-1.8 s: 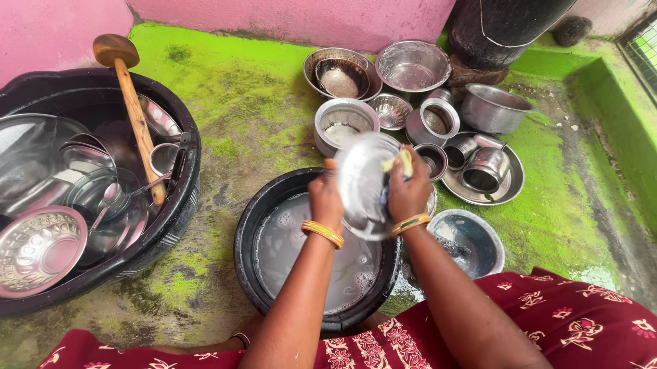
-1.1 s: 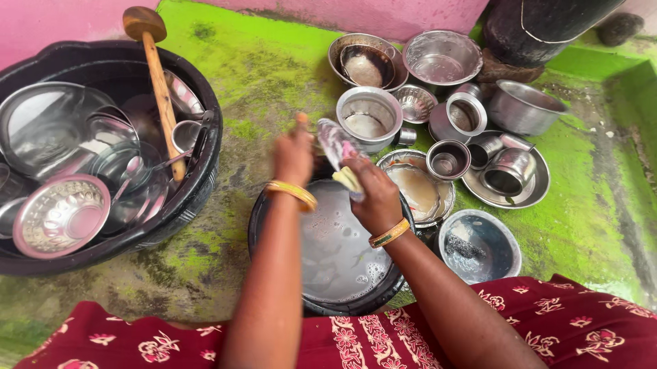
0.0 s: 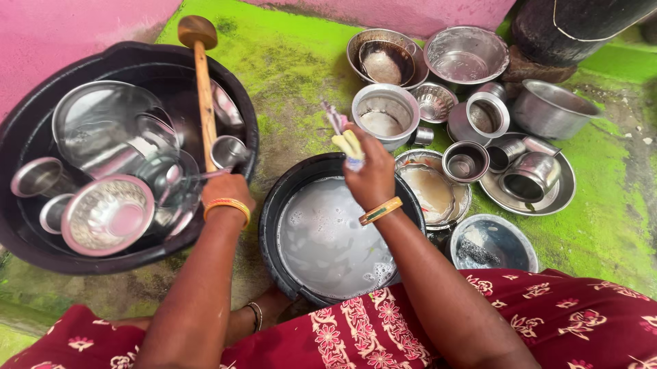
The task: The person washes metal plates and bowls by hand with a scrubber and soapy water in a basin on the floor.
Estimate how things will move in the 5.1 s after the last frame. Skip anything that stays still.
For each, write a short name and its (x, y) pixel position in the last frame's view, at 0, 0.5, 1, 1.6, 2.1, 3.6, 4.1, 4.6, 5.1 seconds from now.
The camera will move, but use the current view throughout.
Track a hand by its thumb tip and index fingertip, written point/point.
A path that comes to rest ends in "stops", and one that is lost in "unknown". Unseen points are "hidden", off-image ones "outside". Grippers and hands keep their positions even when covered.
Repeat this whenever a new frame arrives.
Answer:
round steel plate: (336, 123) (315, 132) (363, 148) (341, 195) (334, 183) (350, 179) (335, 188) (359, 201) (334, 218)
multicolored scrubbing cloth: (349, 148) (334, 159) (345, 164) (390, 187) (381, 185) (394, 177) (350, 198) (353, 178) (433, 180)
large black tub of dishes: (125, 159) (145, 182) (149, 172) stops
left hand: (241, 193)/(235, 190) (280, 211)/(276, 206) (351, 130)/(357, 136) (345, 149)/(332, 167) (320, 147)/(320, 164) (320, 148)/(333, 163) (312, 173)/(329, 167) (341, 161)/(349, 173) (327, 191)/(319, 182)
right hand: (349, 158)/(348, 126) (335, 167)/(331, 137) (346, 191)/(336, 162) (391, 180)/(392, 181) (386, 176)/(377, 173) (398, 158)/(401, 161) (346, 200)/(340, 192) (338, 192)/(361, 165) (432, 168)/(442, 163)

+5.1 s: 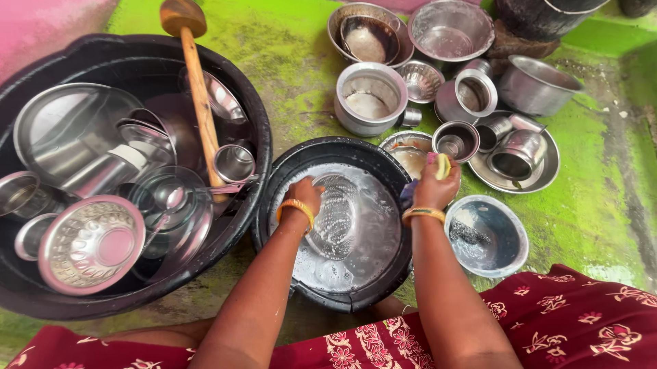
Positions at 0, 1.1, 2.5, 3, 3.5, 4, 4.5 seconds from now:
round steel plate: (334, 215) hidden (215, 100) (126, 164) stops
multicolored scrubbing cloth: (433, 171) (416, 174) (426, 154) (372, 179) (452, 209) (446, 207) (461, 142)
scalloped steel plate: (410, 159) (419, 139) (416, 131) (364, 152) (371, 144) (378, 131) (380, 135)
small steel cup: (455, 141) (444, 151) hidden (435, 160) stops
metal soap bowl: (486, 236) (486, 236) (486, 236) (486, 236) (484, 232) (476, 220) (486, 216)
left hand: (324, 187)/(314, 178) (320, 189)/(312, 191) (195, 107)/(156, 99) (348, 144)/(343, 136) (335, 158)/(332, 142) (339, 157)/(335, 140) (343, 154)/(341, 124)
right hand: (433, 159)/(442, 153) (411, 173)/(411, 170) (419, 138)/(422, 130) (364, 189)/(363, 175) (475, 195)/(470, 201) (424, 217)/(446, 205) (474, 145)/(462, 143)

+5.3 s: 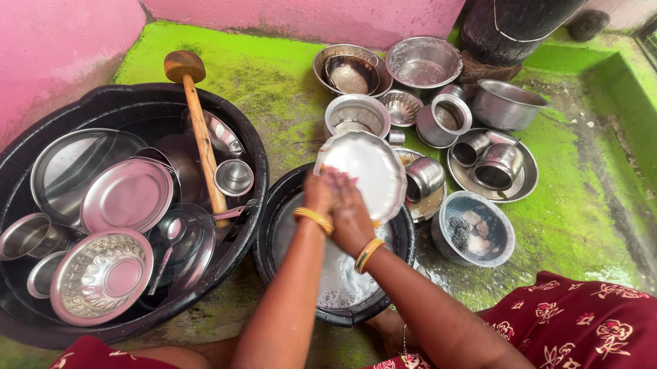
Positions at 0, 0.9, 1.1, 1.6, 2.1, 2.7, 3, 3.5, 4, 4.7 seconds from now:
multicolored scrubbing cloth: (340, 178) (344, 183) (332, 203) (336, 183) (341, 185) (338, 181) (378, 168) (382, 166) (376, 163) (396, 139)
scalloped steel plate: (360, 177) (361, 183) (348, 185) (363, 191) (349, 182) (345, 179) (358, 182) (362, 189) (360, 193) (363, 180)
left hand: (326, 165)/(330, 161) (340, 173)/(345, 175) (319, 167)/(323, 162) (329, 163)/(329, 146) (319, 163)/(320, 152) (316, 162)/(316, 153) (333, 161)/(331, 153) (346, 163)/(345, 154) (344, 163)/(345, 153) (357, 180)/(336, 159)
right hand: (322, 221)/(328, 182) (343, 218)/(334, 189) (342, 232)/(320, 209) (326, 218)/(325, 184) (336, 202)/(345, 192) (336, 202)/(341, 173) (368, 179)/(387, 156) (376, 176)/(400, 154) (369, 171)/(390, 144) (388, 142)/(392, 130)

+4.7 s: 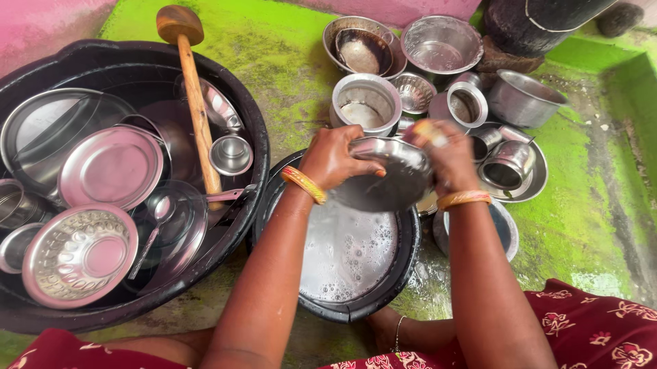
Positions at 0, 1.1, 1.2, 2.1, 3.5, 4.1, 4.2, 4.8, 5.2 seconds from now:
multicolored scrubbing cloth: (424, 133) (407, 160) (368, 153) (378, 175) hidden hidden hidden hidden hidden
scalloped steel plate: (382, 174) (379, 138) (379, 145) (351, 210) hidden hidden hidden hidden hidden
left hand: (377, 174)/(356, 148) (378, 157)/(374, 135) (368, 149)/(364, 132) (325, 152)/(327, 151) (308, 210)/(309, 215) (301, 198)/(304, 198) (308, 199)/(309, 202) (310, 195)/(311, 197) (319, 161)/(312, 158)
right hand: (414, 135)/(420, 123) (402, 154)/(404, 151) (374, 162)/(388, 145) (363, 194)/(367, 178) (336, 258)/(326, 237) (333, 260)/(323, 238) (322, 252)/(312, 227) (337, 226)/(354, 212) (316, 229)/(320, 196)

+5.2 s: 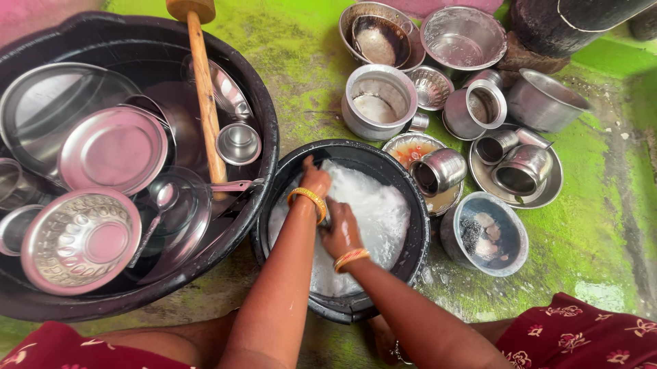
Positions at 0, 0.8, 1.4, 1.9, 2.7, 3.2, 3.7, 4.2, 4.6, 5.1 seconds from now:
multicolored scrubbing cloth: hidden (452, 164) (433, 179) (496, 238) (490, 245) (489, 249) (487, 253) (516, 174) (487, 255) hidden
scalloped steel plate: hidden (383, 171) (366, 126) (405, 143) (419, 163) (417, 167) (426, 159) (440, 169) (435, 173) (439, 167)
metal soap bowl: (487, 234) (487, 234) (487, 234) (492, 239) (490, 244) (489, 247) (491, 284) (493, 280) (487, 285) (493, 285)
left hand: (328, 159)/(320, 154) (364, 149)/(357, 145) (342, 123)/(338, 125) (384, 144)/(381, 139) (396, 158)/(392, 157) (397, 160)/(392, 159) (406, 155)/(401, 152) (413, 152)/(411, 154) (410, 156)/(407, 160) (413, 152)/(410, 154)
right hand: (323, 230)/(328, 195) (437, 156)/(423, 157) (435, 166)/(424, 174) (493, 231)/(491, 236) (450, 237)/(478, 242) (440, 239)/(453, 249) (515, 235)/(488, 241) (557, 149)/(535, 140) (491, 231)/(479, 236) (480, 245)/(467, 263)

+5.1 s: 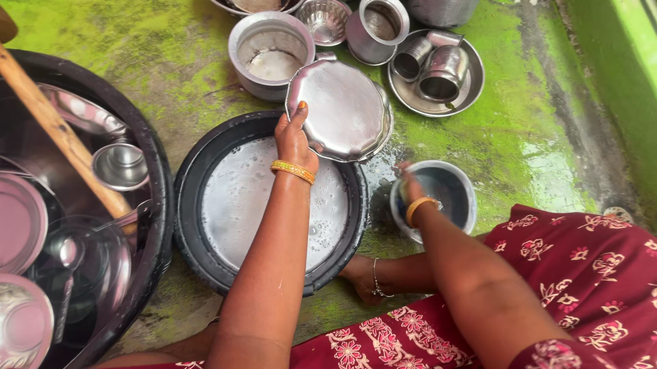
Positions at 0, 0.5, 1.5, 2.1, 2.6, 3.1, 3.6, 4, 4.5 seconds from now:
multicolored scrubbing cloth: hidden hidden (433, 102) (453, 132) (449, 138) (439, 133) (411, 103) (389, 100) (365, 106)
scalloped steel plate: (336, 110) (332, 110) (334, 97) (333, 105) (338, 110) (344, 114) (362, 126) (363, 127) (354, 138)
metal soap bowl: (433, 202) (434, 194) (402, 201) stops
left hand: (303, 103)/(303, 106) (299, 101)/(301, 102) (298, 86)/(299, 89) (299, 92)/(299, 95) (306, 98)/(308, 100) (316, 103)/(316, 103) (335, 110)/(338, 107) (335, 110)/(337, 107) (325, 122)/(327, 124)
right hand: (415, 169)/(411, 188) (390, 190)/(401, 184) (452, 89)/(431, 82) (450, 127)/(441, 126) (440, 136)/(446, 130) (436, 119)/(430, 123) (407, 103)/(403, 91) (381, 100)/(381, 83) (349, 102)/(353, 93)

